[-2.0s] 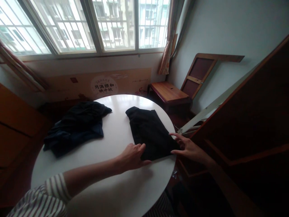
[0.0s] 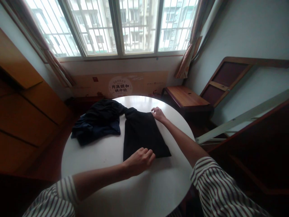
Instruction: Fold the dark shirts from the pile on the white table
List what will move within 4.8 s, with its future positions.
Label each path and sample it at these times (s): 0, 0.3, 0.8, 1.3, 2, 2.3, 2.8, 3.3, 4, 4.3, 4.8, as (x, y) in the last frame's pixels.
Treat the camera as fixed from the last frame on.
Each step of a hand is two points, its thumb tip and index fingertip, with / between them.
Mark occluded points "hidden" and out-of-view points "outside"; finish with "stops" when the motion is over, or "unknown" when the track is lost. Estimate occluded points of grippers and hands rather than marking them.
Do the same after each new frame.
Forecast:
left hand: (150, 159)/(151, 159) (155, 155)/(160, 149) (155, 159)/(162, 154) (125, 161)/(123, 161) (160, 163)/(152, 154) (157, 158)/(156, 158) (165, 160)/(163, 158) (169, 180)/(174, 165) (135, 123)/(136, 120) (121, 134)/(132, 134) (126, 150)/(130, 149)
right hand: (153, 113)/(151, 112) (147, 115)/(148, 117) (150, 114)/(149, 114) (127, 118)/(128, 113) (145, 112)/(149, 113) (148, 116)/(149, 116) (149, 118)/(150, 113) (144, 124)/(143, 118) (148, 168)/(141, 150) (167, 159)/(157, 153) (173, 149)/(166, 146)

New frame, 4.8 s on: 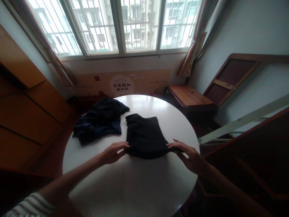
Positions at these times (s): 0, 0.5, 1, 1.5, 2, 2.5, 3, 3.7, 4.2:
black collared shirt: (145, 137) (144, 129) (143, 130) (141, 128) (140, 134) (136, 142) (137, 140) (142, 137) (178, 121)
left hand: (127, 150)/(131, 149) (130, 122)/(130, 126) (135, 126)/(138, 124) (125, 137)/(134, 129) (138, 111)/(136, 116) (141, 126)/(144, 121) (138, 119)/(139, 118) (143, 157)/(145, 143) (183, 138)/(179, 125)
right hand: (175, 150)/(168, 146) (152, 121)/(154, 115) (144, 125)/(143, 116) (144, 139)/(140, 129) (147, 128)/(144, 125) (138, 157)/(135, 140) (141, 154)/(138, 151) (146, 129)/(147, 122) (180, 114)/(182, 108)

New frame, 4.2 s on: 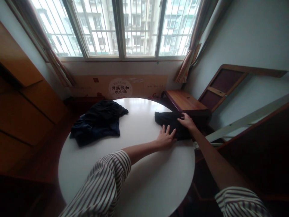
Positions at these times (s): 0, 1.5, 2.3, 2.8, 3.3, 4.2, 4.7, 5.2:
black polo shirt with chest logo: (105, 112) (134, 127) (144, 137) (145, 141) (142, 111) (136, 118) (135, 126) (133, 136)
left hand: (179, 141)/(176, 129) (124, 100)/(123, 106) (129, 132)/(126, 126) (123, 131)/(125, 129) (102, 80)/(104, 81) (116, 125)/(119, 125) (126, 154)/(128, 145) (134, 159)/(130, 157)

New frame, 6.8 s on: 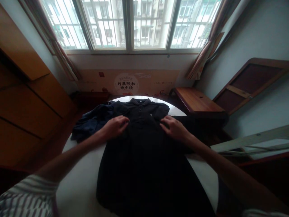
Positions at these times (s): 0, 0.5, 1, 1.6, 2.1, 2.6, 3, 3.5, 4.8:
black polo shirt with chest logo: (145, 151) (146, 155) (144, 161) (143, 157) (140, 152) (140, 153) (140, 153) (140, 152) (141, 158)
left hand: (127, 123)/(129, 121) (98, 192)/(111, 187) (81, 212)/(90, 209) (140, 124)/(139, 122) (140, 124)/(137, 118) (140, 124)/(137, 118) (140, 124)/(138, 118) (140, 124)/(137, 118) (121, 121)/(119, 112)
right hand: (162, 125)/(161, 123) outside/(183, 207) outside (159, 125)/(160, 116) (169, 109)/(168, 106) (173, 107)/(173, 105) (176, 113)/(179, 110) (181, 109)/(182, 107) outside/(157, 215)

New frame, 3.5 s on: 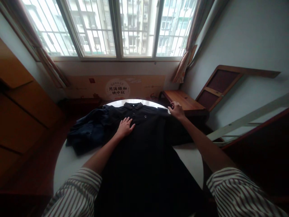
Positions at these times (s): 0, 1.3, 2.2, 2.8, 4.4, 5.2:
left hand: (135, 124)/(132, 119) (117, 123)/(114, 115) (102, 115)/(94, 113) (98, 110)/(93, 107) (122, 124)/(120, 119) (113, 109)/(111, 109)
right hand: (169, 108)/(170, 106) (152, 204)/(156, 199) outside outside/(81, 213) (161, 109)/(162, 106) unknown

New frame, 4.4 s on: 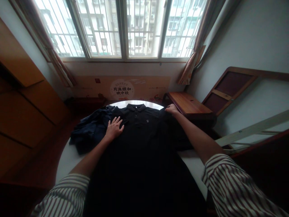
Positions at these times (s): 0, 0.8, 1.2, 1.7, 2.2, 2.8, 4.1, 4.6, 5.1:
black polo shirt with chest logo: (139, 154) (139, 153) (140, 152) (140, 152) (141, 160) (139, 159) hidden (139, 150) (138, 129)
left hand: (124, 126)/(123, 120) (116, 110)/(114, 110) (113, 109)/(112, 109) (114, 191)/(118, 180) unknown

